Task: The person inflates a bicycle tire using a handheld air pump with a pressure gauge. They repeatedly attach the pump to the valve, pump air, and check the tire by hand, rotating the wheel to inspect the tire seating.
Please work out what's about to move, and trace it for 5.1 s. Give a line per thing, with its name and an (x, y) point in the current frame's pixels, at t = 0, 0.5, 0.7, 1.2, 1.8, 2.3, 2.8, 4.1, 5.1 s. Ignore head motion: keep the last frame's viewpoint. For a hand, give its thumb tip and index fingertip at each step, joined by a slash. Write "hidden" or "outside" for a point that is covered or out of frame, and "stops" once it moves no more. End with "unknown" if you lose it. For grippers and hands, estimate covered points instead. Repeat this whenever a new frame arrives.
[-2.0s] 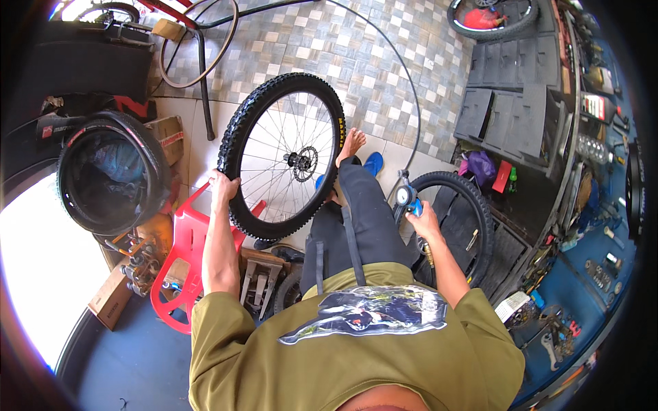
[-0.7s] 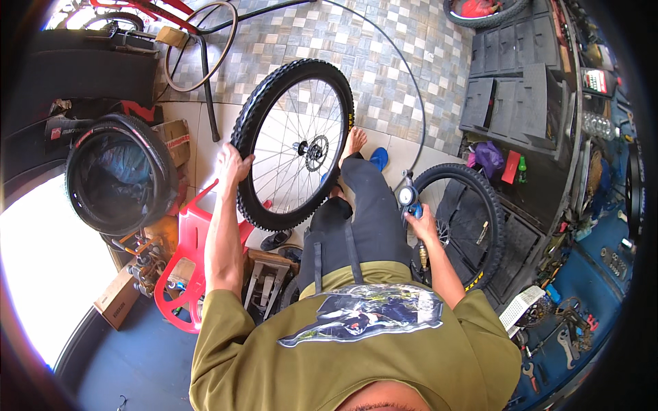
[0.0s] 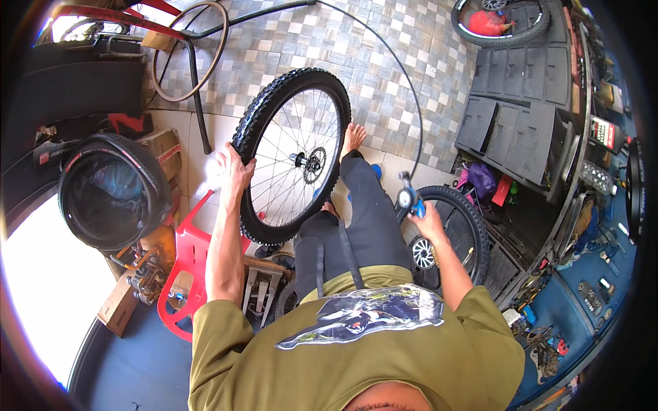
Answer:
bicycle wheel with black knobby Maxxis tire: (292, 156) (299, 169) (304, 167) (292, 161) (272, 143) (283, 160) (320, 172) (296, 150) (337, 109)
blue tire inflator with pressure gauge and hose: (410, 201) (424, 220) (404, 239) (413, 203) (416, 194) (402, 267) (411, 249) (420, 227) (446, 212)
left hand: (253, 161)/(227, 142) (274, 186)/(241, 159) (283, 221)/(253, 201) (259, 198)/(236, 178) (224, 138)/(203, 135) (214, 152)/(196, 162) (248, 202)/(254, 212) (224, 136)/(204, 155) (305, 155)/(266, 138)
right hand: (410, 217)/(423, 206) (417, 234)/(432, 226) (401, 252)/(416, 242) (406, 221)/(419, 213) (411, 211)/(425, 203) (397, 279)/(411, 271) (408, 262)/(421, 254) (420, 242)/(429, 231) (445, 226)/(453, 218)

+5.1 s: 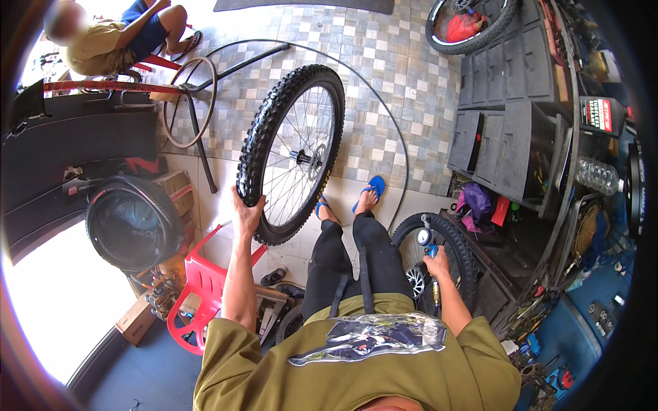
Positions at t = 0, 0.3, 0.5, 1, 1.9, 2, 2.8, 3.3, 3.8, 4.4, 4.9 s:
bicycle wheel with black knobby Maxxis tire: (292, 154) (277, 158) (270, 165) (258, 172) (258, 182) (256, 182) (264, 176) (259, 174) (260, 169) stops
blue tire inflator with pressure gauge and hose: (428, 241) (411, 247) (404, 250) (392, 247) (385, 251) (385, 250) (387, 244) (390, 250) (385, 224) (384, 193) (382, 200)
left hand: (264, 197)/(233, 184) (249, 197)/(224, 182) (245, 202)/(221, 186) (232, 206)/(210, 194) (222, 202)/(204, 189) (222, 200)/(203, 189) (241, 175)/(227, 169) (224, 187)/(208, 179) (221, 186)/(208, 180) (220, 186)/(207, 180) (222, 191)/(207, 185)
right hand: (424, 256)/(436, 247) (411, 263)/(423, 253) (405, 267)/(417, 256) (393, 267)/(408, 256) (384, 270)/(398, 257) (385, 269)/(399, 255) (386, 262)/(400, 249) (390, 267)/(403, 255) (388, 243)/(401, 226) (388, 210)/(400, 194) (386, 214)/(399, 199)

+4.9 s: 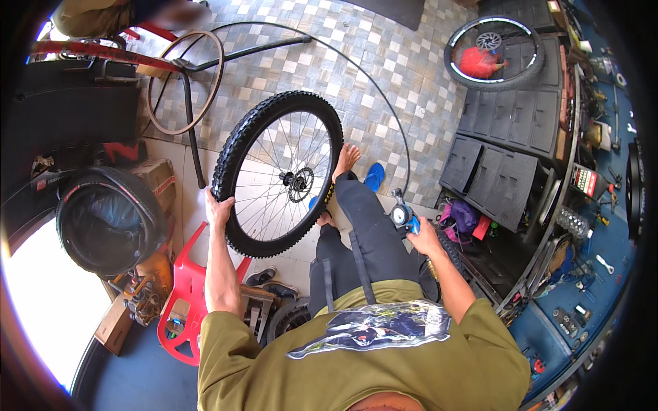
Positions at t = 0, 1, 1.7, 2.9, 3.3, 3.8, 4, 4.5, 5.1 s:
bicycle wheel with black knobby Maxxis tire: (278, 174) (279, 180) (279, 175) (285, 177) (289, 180) (299, 197) (304, 204) (321, 199) (317, 197)
blue tire inflator with pressure gauge and hose: (404, 219) (405, 267) (408, 236) (422, 238) (423, 257) (436, 247) (442, 233) (444, 234) (436, 241)
left hand: (232, 197)/(212, 187) (239, 193)/(217, 186) (236, 194)/(212, 187) (240, 182)/(214, 175) (237, 173)/(209, 177) (234, 213)/(214, 229) (238, 226)/(229, 244) (253, 241)/(266, 248) (241, 231)/(252, 240)
right hand: (409, 233)/(419, 219) (405, 278)/(414, 268) (411, 252)/(420, 240) (419, 254)/(428, 246) (421, 274)/(427, 266) (436, 262)/(440, 254) (444, 249)/(447, 240) (447, 250)/(450, 240) (437, 257)/(442, 247)

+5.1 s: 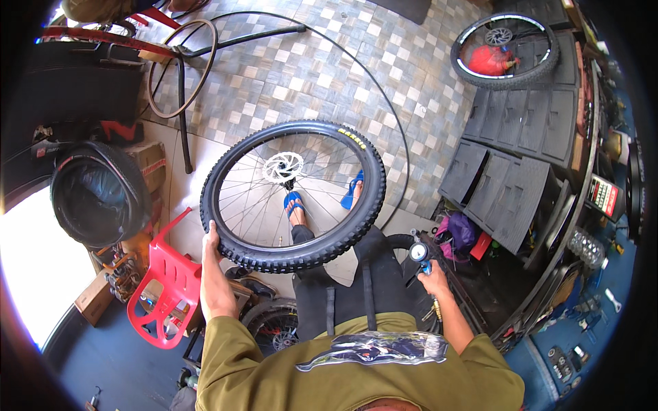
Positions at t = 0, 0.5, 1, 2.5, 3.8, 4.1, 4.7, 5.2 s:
bicycle wheel with black knobby Maxxis tire: (293, 194) (276, 193) (269, 191) (278, 172) (259, 186) (260, 186) (258, 184) (264, 183)
blue tire inflator with pressure gauge and hose: (421, 257) (378, 279) (360, 292) (398, 269) (283, 217) (279, 212) (274, 214) (281, 214)
left hand: (209, 219)/(221, 231) (192, 196)/(198, 209) (184, 178)/(183, 193) (193, 137)/(191, 148) (203, 196)/(227, 179) (203, 198)/(227, 179) (207, 197)/(237, 182) (213, 196)/(245, 193)
right hand: (419, 276)/(427, 265) (375, 298)/(388, 286) (354, 309)/(367, 299) (397, 287)/(405, 278) (297, 232)/(297, 211) (296, 223)/(293, 205) (290, 226)/(287, 208) (298, 229)/(291, 203)

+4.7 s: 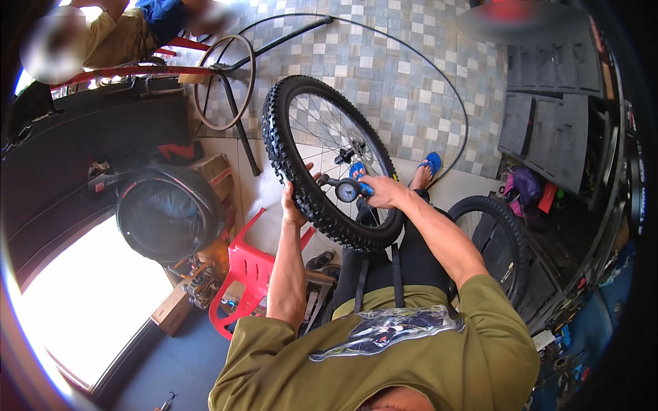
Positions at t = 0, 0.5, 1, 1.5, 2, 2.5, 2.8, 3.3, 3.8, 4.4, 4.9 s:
bicycle wheel with black knobby Maxxis tire: (331, 162) (337, 160) (340, 159) (338, 160) (340, 160) (341, 161) (344, 159) (341, 160) (336, 163) (343, 170) (335, 190)
blue tire inflator with pressure gauge and hose: (351, 190) (357, 188) (357, 188) (356, 188) (361, 186) (360, 185) (361, 184) (358, 185) (354, 185) (400, 181) (456, 256)
left hand: (286, 182)/(310, 166) (292, 180)/(320, 174) (293, 178)/(320, 170) (293, 179)/(319, 170) (295, 176)/(322, 168) (296, 173)/(323, 166) (297, 174)/(323, 166) (293, 175)/(321, 167) (289, 173)/(318, 167) (318, 194)/(293, 191) (291, 229)/(280, 229)
right hand: (367, 199)/(361, 183) (375, 200)/(365, 177) (378, 196)/(371, 179) (370, 197)/(370, 179) (372, 195)/(373, 178) (370, 193)/(373, 177) (372, 191)/(376, 181) (370, 192)/(375, 181) (366, 195)/(369, 183) (411, 196)/(416, 185) (455, 264)/(463, 259)

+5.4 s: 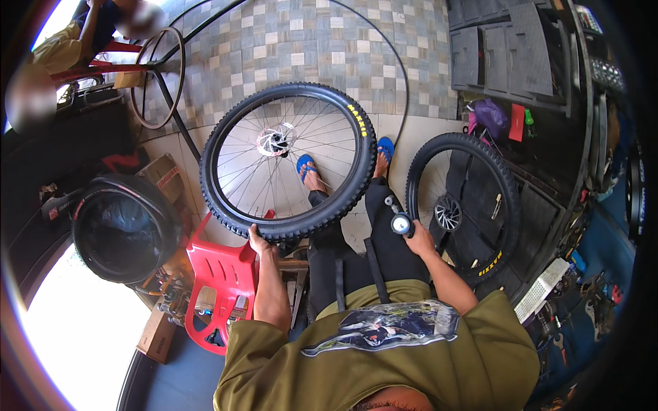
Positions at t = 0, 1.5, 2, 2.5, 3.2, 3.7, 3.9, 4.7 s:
bicycle wheel with black knobby Maxxis tire: (288, 162) (287, 161) (288, 161) (287, 161) (289, 161) (287, 161) (286, 161) (273, 133)
left hand: (252, 222)/(257, 221) (257, 220)/(258, 221) (258, 220)/(257, 221) (258, 220)/(257, 221) (260, 219)/(258, 220) (258, 219)/(256, 220) (257, 218)/(256, 220) (243, 166)/(220, 176)

